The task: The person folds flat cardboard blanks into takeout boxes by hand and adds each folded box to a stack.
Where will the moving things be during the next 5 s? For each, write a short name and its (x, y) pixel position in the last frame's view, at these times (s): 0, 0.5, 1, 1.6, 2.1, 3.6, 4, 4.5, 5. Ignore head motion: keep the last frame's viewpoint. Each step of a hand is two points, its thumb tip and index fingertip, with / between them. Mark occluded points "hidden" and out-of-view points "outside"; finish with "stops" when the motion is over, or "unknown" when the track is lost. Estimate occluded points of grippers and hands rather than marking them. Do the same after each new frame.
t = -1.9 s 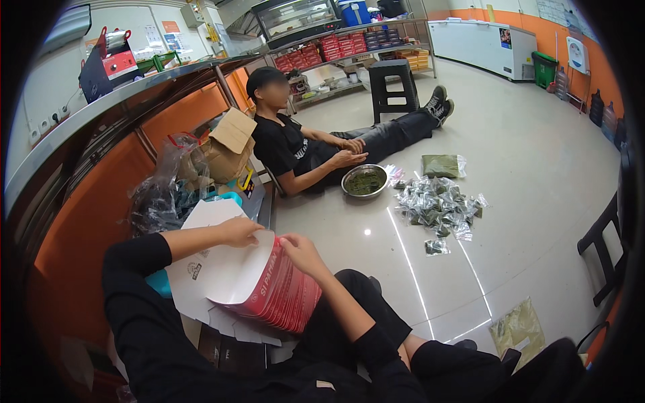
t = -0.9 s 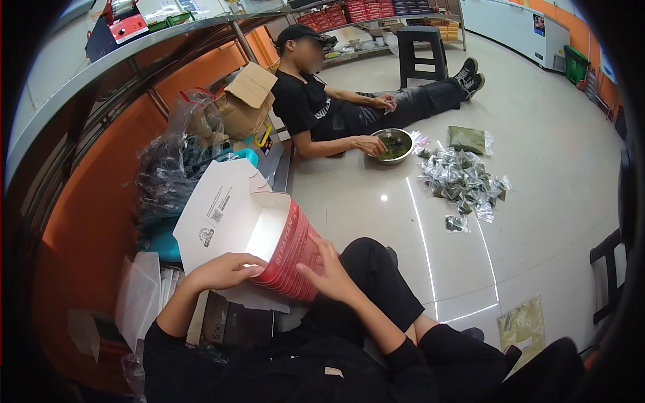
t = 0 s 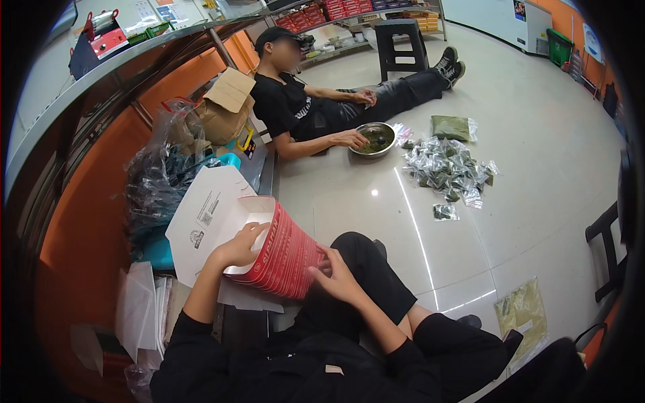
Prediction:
left hand: (266, 253)/(270, 226) (267, 256)/(263, 230) (263, 246)/(259, 225) (419, 245)/(426, 240) (423, 257)/(427, 255) (424, 267)/(428, 266) (437, 269)/(441, 267) unknown
right hand: (312, 267)/(319, 242) (313, 269)/(318, 246) (336, 257)/(343, 234) unknown

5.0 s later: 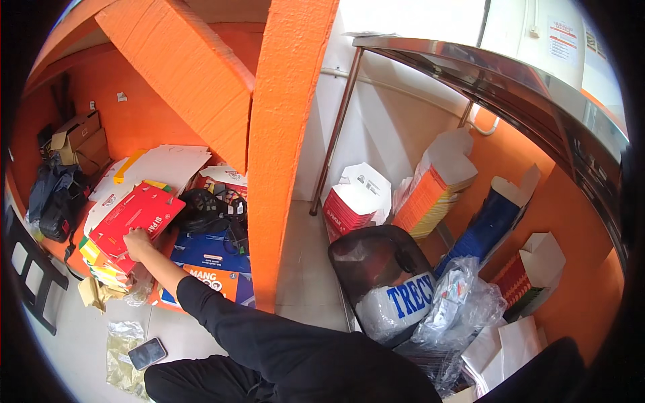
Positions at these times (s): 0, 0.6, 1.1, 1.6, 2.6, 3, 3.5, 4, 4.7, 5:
bunch of flat red and white box blanks: (137, 219) (136, 217) (130, 221) (116, 211) (47, 221) hidden hidden hidden hidden hidden
left hand: (142, 229)/(133, 235) (141, 240)/(132, 234) outside (251, 387)/(227, 358) outside unknown
right hand: (133, 251)/(130, 239) (135, 248)/(128, 235) (131, 233)/(128, 231) (134, 235)/(130, 223) (77, 219)/(69, 202) (98, 354)/(83, 334) outside outside outside outside

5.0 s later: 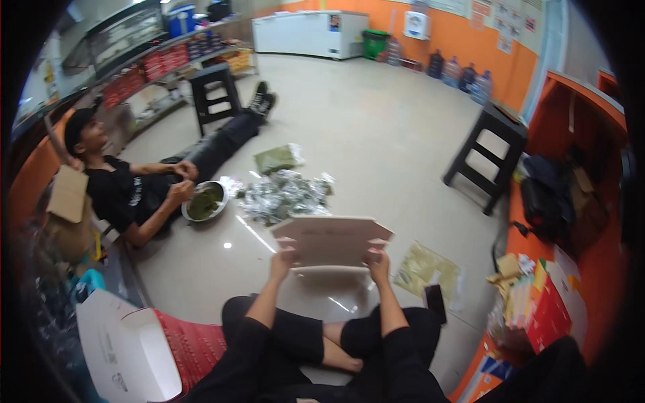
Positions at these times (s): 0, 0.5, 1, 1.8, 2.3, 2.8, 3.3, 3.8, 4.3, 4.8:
bunch of flat red and white box blanks: (331, 242) (334, 246) (337, 250) (337, 226) (325, 266) stops
left hand: (295, 250)/(296, 251) (301, 261)/(296, 253) (304, 267)/(300, 259) (306, 254)/(303, 254) (299, 274)/(295, 272) (300, 280)/(291, 278) (301, 278)/(300, 279) (308, 284)/(306, 287) (311, 270)/(302, 275) (299, 253)/(281, 255)
right hand: (369, 255)/(371, 249) (363, 260)/(369, 254) (364, 262)/(366, 258) (366, 254)/(371, 250) (353, 276)/(359, 272) (353, 280)/(361, 277) (347, 274)/(350, 275) (340, 284)/(339, 287) (339, 280)/(341, 283) (352, 251)/(367, 256)

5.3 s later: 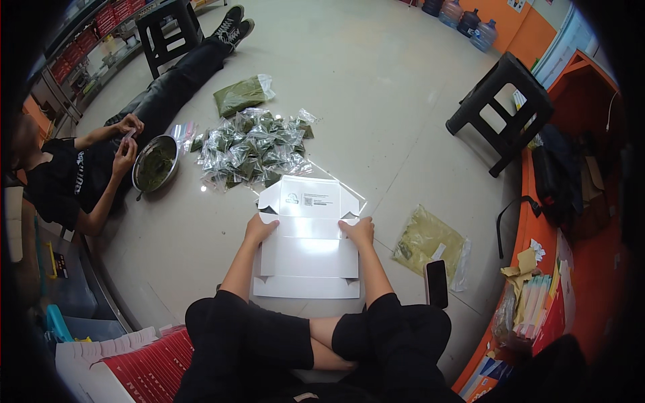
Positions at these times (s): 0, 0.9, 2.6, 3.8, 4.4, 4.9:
bunch of flat red and white box blanks: (308, 238) (305, 237) (307, 239) (306, 222) (314, 196) (308, 213)
left hand: (277, 221)/(270, 218) (273, 222)/(268, 221) (260, 265)/(243, 253) (266, 257)/(263, 251) (266, 246)/(264, 235) (271, 253)/(261, 249)
right hand: (339, 222)/(364, 220) (338, 222)/(343, 221) (362, 260)/(362, 262) (339, 258)/(347, 249) (357, 245)/(363, 234) (335, 257)/(352, 252)

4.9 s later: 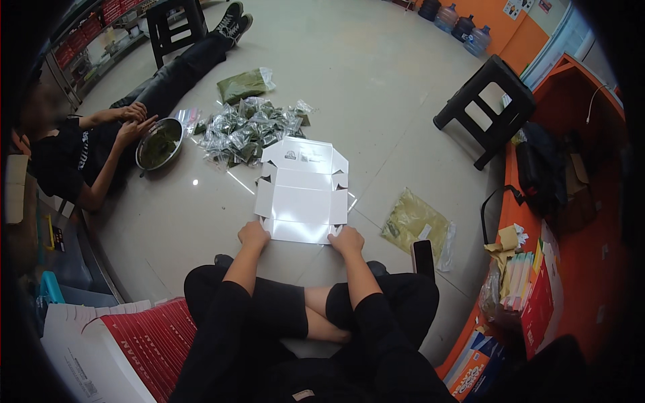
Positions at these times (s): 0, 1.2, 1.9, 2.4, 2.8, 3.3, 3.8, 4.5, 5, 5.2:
bunch of flat red and white box blanks: (302, 193) (305, 192) (286, 198) (312, 178) (321, 193) (311, 189) (309, 196) (314, 191) (316, 196) (312, 199)
left hand: (267, 230)/(257, 227) (276, 235)/(275, 239) (264, 205)/(264, 204) (250, 185)/(255, 179) (258, 185)/(268, 189) (260, 190)/(259, 182) (264, 194)/(260, 185) (259, 189)/(261, 183) (271, 192)/(271, 187) (273, 196)/(272, 191)
right hand: (327, 234)/(343, 231) (321, 240)/(323, 244) (287, 238)/(292, 257) (412, 168)/(393, 173) (389, 200)/(385, 190) (367, 193)/(370, 186) (362, 200)/(365, 189) (374, 197)/(376, 187) (370, 193)/(364, 193) (358, 202)/(351, 199)

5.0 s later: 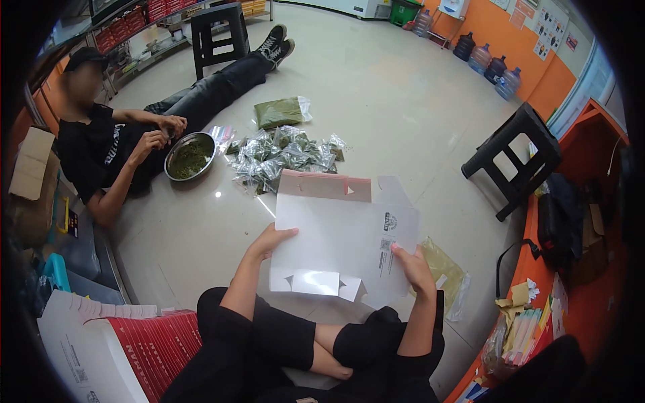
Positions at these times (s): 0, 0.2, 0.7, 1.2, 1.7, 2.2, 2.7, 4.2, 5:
bunch of flat red and white box blanks: (341, 237) (336, 240) (305, 256) (336, 253) (322, 257) (320, 258) (329, 258) (311, 253) (329, 223)
left hand: (297, 228)/(297, 221) (298, 231)/(297, 225) (294, 237)/(291, 232) (300, 243)/(299, 238) (302, 255)/(298, 253) (302, 256)/(300, 254) (300, 256)/(299, 252) (304, 256)/(297, 255) (304, 238)/(305, 239)
right hand: (394, 243)/(389, 242) (382, 252)/(376, 248) (323, 277)/(324, 250) (374, 249)/(371, 245) (343, 245)/(352, 240) (337, 246)/(350, 240) (361, 244)/(372, 245) (287, 250)/(290, 248) (386, 241)/(400, 246)

